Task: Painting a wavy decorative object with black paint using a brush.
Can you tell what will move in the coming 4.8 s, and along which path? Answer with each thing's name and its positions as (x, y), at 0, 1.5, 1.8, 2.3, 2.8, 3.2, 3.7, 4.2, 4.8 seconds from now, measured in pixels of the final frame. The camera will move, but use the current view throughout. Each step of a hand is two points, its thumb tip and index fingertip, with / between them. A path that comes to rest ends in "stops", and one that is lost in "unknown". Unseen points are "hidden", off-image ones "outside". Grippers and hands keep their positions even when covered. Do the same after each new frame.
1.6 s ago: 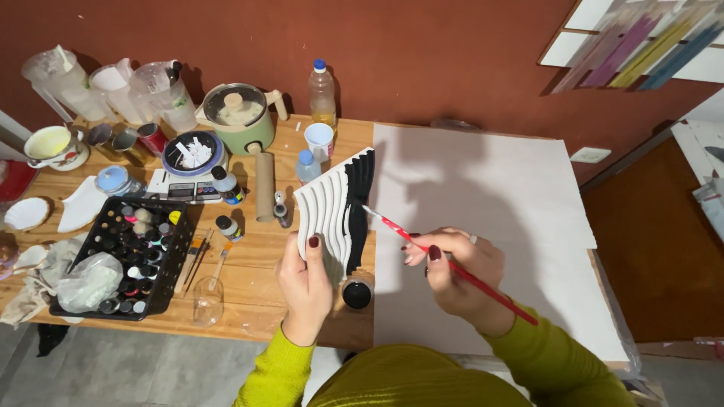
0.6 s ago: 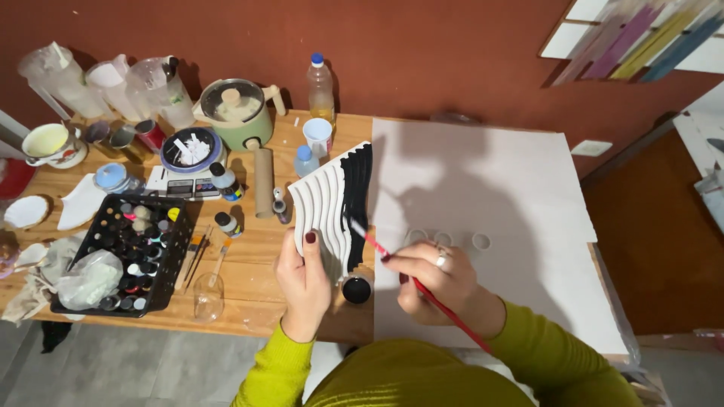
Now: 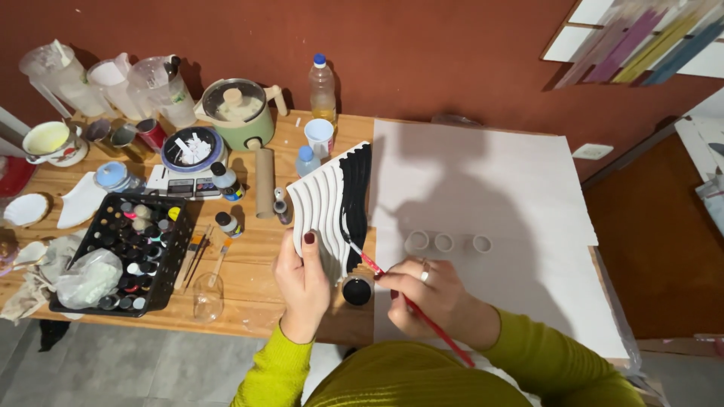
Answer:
wavy ridged black-and-white decorative tray: (334, 210) (270, 241) (287, 234) (351, 231) (364, 234) (359, 235) (344, 241) (281, 254) (256, 272)
red-handled paintbrush: (408, 303) (375, 281) (442, 258) (442, 298) (467, 309) (456, 307) (446, 316) (441, 265) (365, 273)
left hand: (308, 232)/(314, 232) (240, 257)/(250, 241) (259, 247)/(273, 233) (326, 250)/(337, 256) (338, 256)/(347, 264) (334, 259)/(344, 266) (319, 265)/(332, 272) (264, 283)/(278, 282) (233, 303)/(239, 280)
right hand: (402, 291)/(386, 280) (370, 286)/(366, 281) (432, 262)/(420, 255) (438, 295)/(423, 279) (463, 303)/(446, 290) (458, 306)/(442, 290) (443, 312)/(425, 298) (425, 264)/(416, 259) (360, 281)/(358, 280)

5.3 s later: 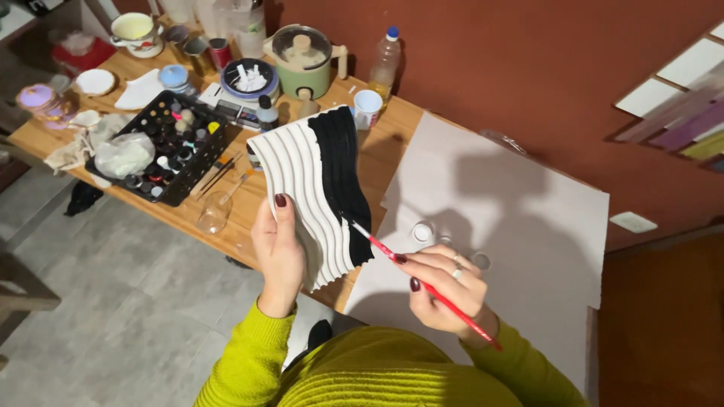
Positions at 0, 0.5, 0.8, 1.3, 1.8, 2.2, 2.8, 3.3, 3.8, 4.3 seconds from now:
wavy ridged black-and-white decorative tray: (318, 192) (331, 196) (328, 194) (344, 196) (324, 182) (320, 179) (325, 181) (326, 182) (329, 184) (332, 185)
red-handled paintbrush: (422, 283) (417, 275) (418, 285) (438, 278) (412, 302) (407, 310) (419, 287) (425, 291) (426, 295) (436, 271)
left hand: (282, 200)/(298, 192) (298, 202)/(313, 203) (294, 200)/(310, 194) (313, 209)/(324, 208) (295, 197)/(307, 209) (290, 192)/(302, 205) (295, 195)/(309, 197) (296, 196)/(308, 206) (298, 197)/(308, 211) (302, 198)/(310, 216)
right hand: (420, 271)/(410, 257) (408, 258)/(399, 245) (411, 271)/(400, 255) (422, 260)/(410, 250) (405, 288)/(395, 273) (401, 300)/(390, 286) (421, 278)/(407, 263) (417, 276)/(406, 261) (418, 277)/(406, 266) (430, 260)/(418, 254)

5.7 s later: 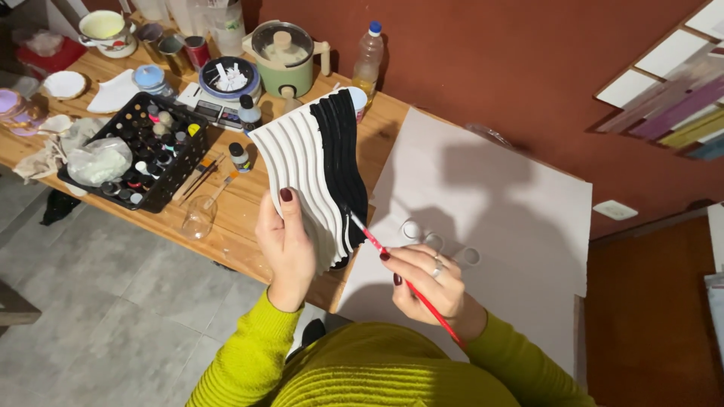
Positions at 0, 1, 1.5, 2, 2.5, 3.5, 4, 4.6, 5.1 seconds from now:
wavy ridged black-and-white decorative tray: (316, 177) (320, 177) (319, 178) (316, 175) (316, 176) (309, 172) (281, 157) (235, 172) (265, 160)
red-handled paintbrush: (405, 279) (422, 272) (420, 277) (409, 290) (405, 300) (403, 303) (414, 281) (360, 240) (391, 264)
left hand: (286, 193)/(298, 207) (290, 190)/(300, 207) (288, 193)/(302, 204) (286, 191)/(298, 197) (286, 190)/(298, 200) (275, 183)/(293, 186) (246, 172)/(262, 161) (197, 184)/(209, 166) (228, 162)/(245, 143)
right hand: (407, 269)/(396, 257) (414, 258)/(403, 250) (415, 260)/(405, 252) (403, 275)/(394, 264) (399, 289)/(391, 277) (406, 300)/(394, 285) (416, 290)/(399, 278) (354, 244)/(350, 242) (377, 260)/(369, 247)

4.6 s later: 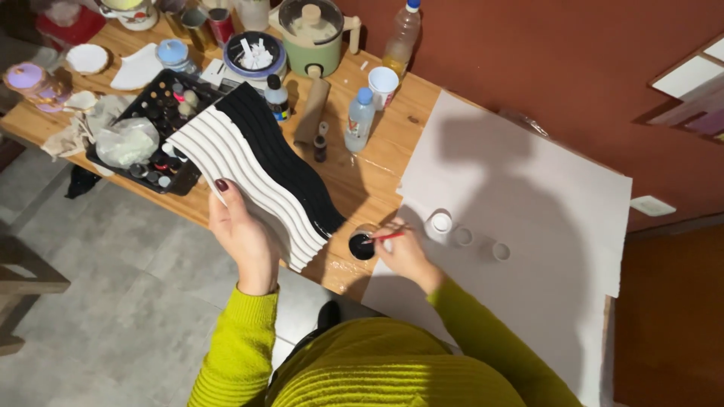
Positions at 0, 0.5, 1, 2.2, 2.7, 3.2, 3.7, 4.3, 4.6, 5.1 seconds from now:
wavy ridged black-and-white decorative tray: (260, 172) (292, 162) (301, 165) (309, 162) stops
red-handled paintbrush: (385, 237) (425, 281) (415, 285) (414, 295) (420, 296) (419, 300) (414, 292) (418, 306) (404, 302) (412, 305)
left hand: (221, 186)/(233, 165) (253, 165)/(272, 143) (267, 172)/(285, 157) (273, 165)/(294, 154) (270, 164)/(288, 150) stops
right hand: (378, 242)/(374, 239) (409, 274)/(402, 262) (398, 273)/(388, 261) (396, 281)/(390, 272) (405, 285)/(398, 275) (402, 289)/(396, 279) (398, 275)/(390, 264) (400, 288)/(394, 277) (392, 289)/(385, 275) (400, 291)/(391, 280)

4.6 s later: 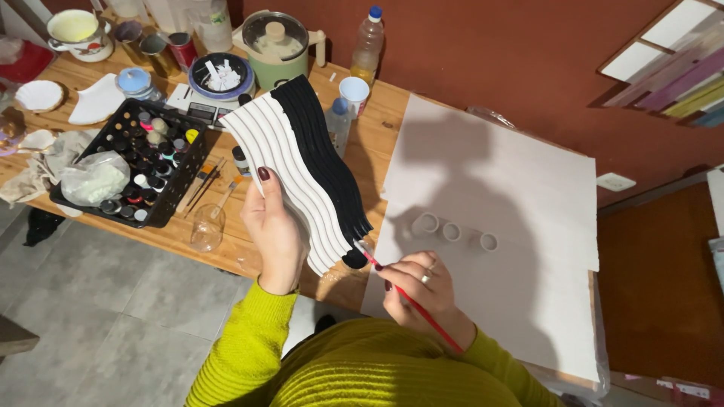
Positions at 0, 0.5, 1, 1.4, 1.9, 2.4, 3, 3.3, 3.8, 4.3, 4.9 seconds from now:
wavy ridged black-and-white decorative tray: (299, 172) (297, 171) (298, 170) (299, 169) (297, 168) (303, 169) (303, 170) (313, 176) (313, 173) (311, 172) (320, 172)
red-handled paintbrush: (406, 294) (413, 296) (425, 272) (420, 281) (420, 285) (420, 263) (421, 286) (427, 259) (423, 270) (424, 296) (436, 266)
left hand: (265, 176)/(281, 160) (263, 176)/(279, 160) (263, 175)/(281, 162) (265, 175)/(283, 162) (265, 174)/(281, 160) (269, 177)/(287, 161) (267, 176)/(289, 167) (280, 180)/(299, 172) (281, 177)/(299, 168) (277, 176)/(295, 163) (287, 177)/(304, 164)
right hand: (392, 284)/(385, 270) (400, 285)/(391, 275) (416, 260)/(406, 251) (406, 267)/(397, 256) (406, 274)/(397, 265) (410, 250)/(403, 239) (405, 270)/(396, 263) (411, 246)/(402, 234) (409, 253)/(402, 244) (408, 280)/(397, 275) (419, 251)/(407, 237)

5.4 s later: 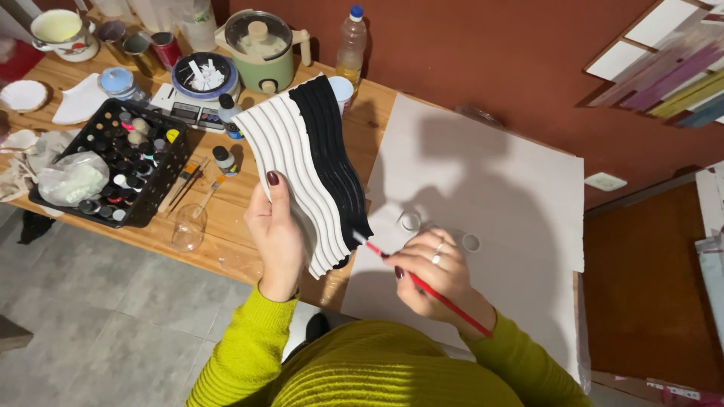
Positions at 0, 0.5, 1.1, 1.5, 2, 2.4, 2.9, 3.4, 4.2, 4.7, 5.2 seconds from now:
wavy ridged black-and-white decorative tray: (307, 173) (313, 178) (317, 180) (319, 180) (313, 177) (289, 182) (240, 210) (303, 176) (360, 190) (357, 189) (354, 187)
red-handled paintbrush: (422, 284) (462, 251) (452, 243) (424, 274) (424, 305) (422, 287) (353, 244) (458, 226) (481, 267) (465, 260) (442, 284)
left hand: (274, 179)/(293, 176) (281, 185)/(299, 179) (285, 190)/(305, 192) (289, 189)/(306, 188) (282, 184)/(301, 195) (258, 191)/(276, 183) (205, 220)/(217, 199) (269, 197)/(287, 204) (332, 214)/(338, 206) (328, 213)/(337, 209) (326, 212)/(334, 208)
right hand: (403, 269)/(392, 261) (444, 236)/(428, 237) (436, 228)/(421, 228) (410, 258)/(402, 250) (407, 288)/(398, 281) (412, 283)/(403, 279) (347, 252)/(343, 251) (459, 222)/(445, 209) (477, 254)/(467, 240) (458, 245)/(448, 231) (435, 271)/(425, 253)

